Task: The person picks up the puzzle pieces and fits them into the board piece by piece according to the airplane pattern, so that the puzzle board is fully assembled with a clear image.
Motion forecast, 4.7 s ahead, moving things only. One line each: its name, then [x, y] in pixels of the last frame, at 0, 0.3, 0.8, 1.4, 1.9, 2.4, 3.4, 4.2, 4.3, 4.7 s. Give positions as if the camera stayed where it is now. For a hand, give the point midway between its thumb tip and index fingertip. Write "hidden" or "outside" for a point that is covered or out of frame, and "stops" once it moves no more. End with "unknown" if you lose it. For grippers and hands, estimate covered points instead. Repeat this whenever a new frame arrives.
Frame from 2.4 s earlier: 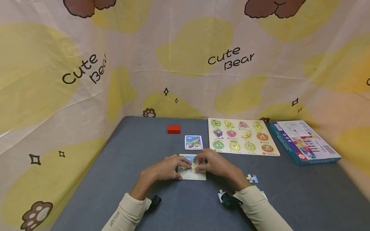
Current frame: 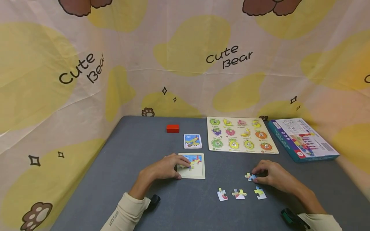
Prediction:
blue jigsaw piece: [251, 176] [251, 176] [243, 175] [225, 170] [211, 166] [201, 166] stops
right hand: [250, 179] [250, 178] [242, 176] [225, 172] [211, 169] [201, 168] [197, 167] stops

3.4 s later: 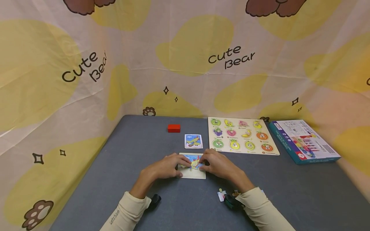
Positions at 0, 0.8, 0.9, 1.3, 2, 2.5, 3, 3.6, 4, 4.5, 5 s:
white jigsaw corner piece with red patch: [222, 195] [222, 195] [222, 195] [222, 195] [222, 195] [222, 195] [222, 195] [222, 195] [222, 196] [222, 195] [213, 185]
right hand: [198, 167] [197, 167] [198, 167] [198, 166] [198, 166] [204, 171] [216, 187] [222, 198] [222, 198] [221, 197] [213, 187]

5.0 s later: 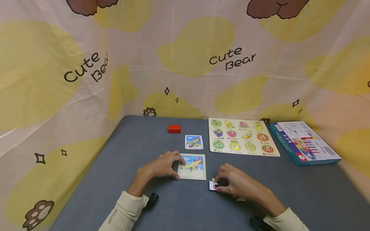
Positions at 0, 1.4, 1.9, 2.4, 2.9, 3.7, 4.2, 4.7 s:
white jigsaw corner piece with red patch: [213, 185] [186, 171] stops
right hand: [213, 188] [186, 174] [183, 173] [183, 172] [183, 173] [183, 173] [191, 172] [207, 176]

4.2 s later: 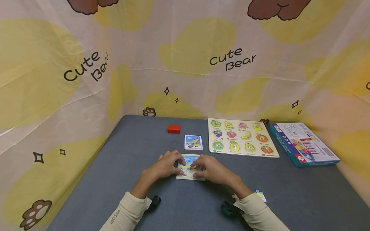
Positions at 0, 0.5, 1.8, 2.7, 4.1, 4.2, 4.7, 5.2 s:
red, yellow and white jigsaw piece: [235, 196] [235, 196] [240, 197] [239, 197] [212, 170] [209, 170] [197, 171] [191, 173]
right hand: [190, 172] [207, 176] [240, 200] [238, 200] [213, 173] [210, 173] [198, 173] [192, 174]

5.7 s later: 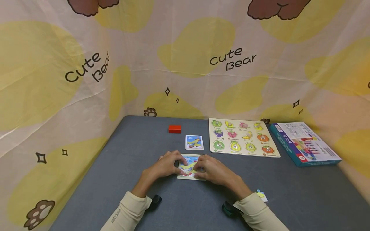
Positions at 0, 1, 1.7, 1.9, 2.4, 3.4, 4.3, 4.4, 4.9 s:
right hand: [192, 174] [190, 173] [190, 172] [190, 172] [191, 172] [227, 181] [258, 196] [259, 198] [260, 199]

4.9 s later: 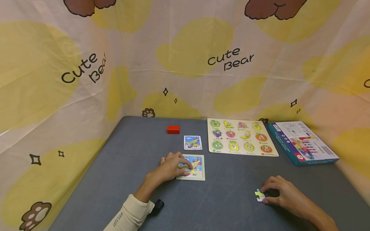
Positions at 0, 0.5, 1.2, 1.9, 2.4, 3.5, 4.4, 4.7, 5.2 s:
yellow, blue and white jigsaw corner piece: [260, 195] [260, 195] [248, 190] [225, 180] [211, 173] [197, 173] stops
right hand: [259, 199] [258, 199] [246, 194] [224, 183] [211, 176] [198, 175] stops

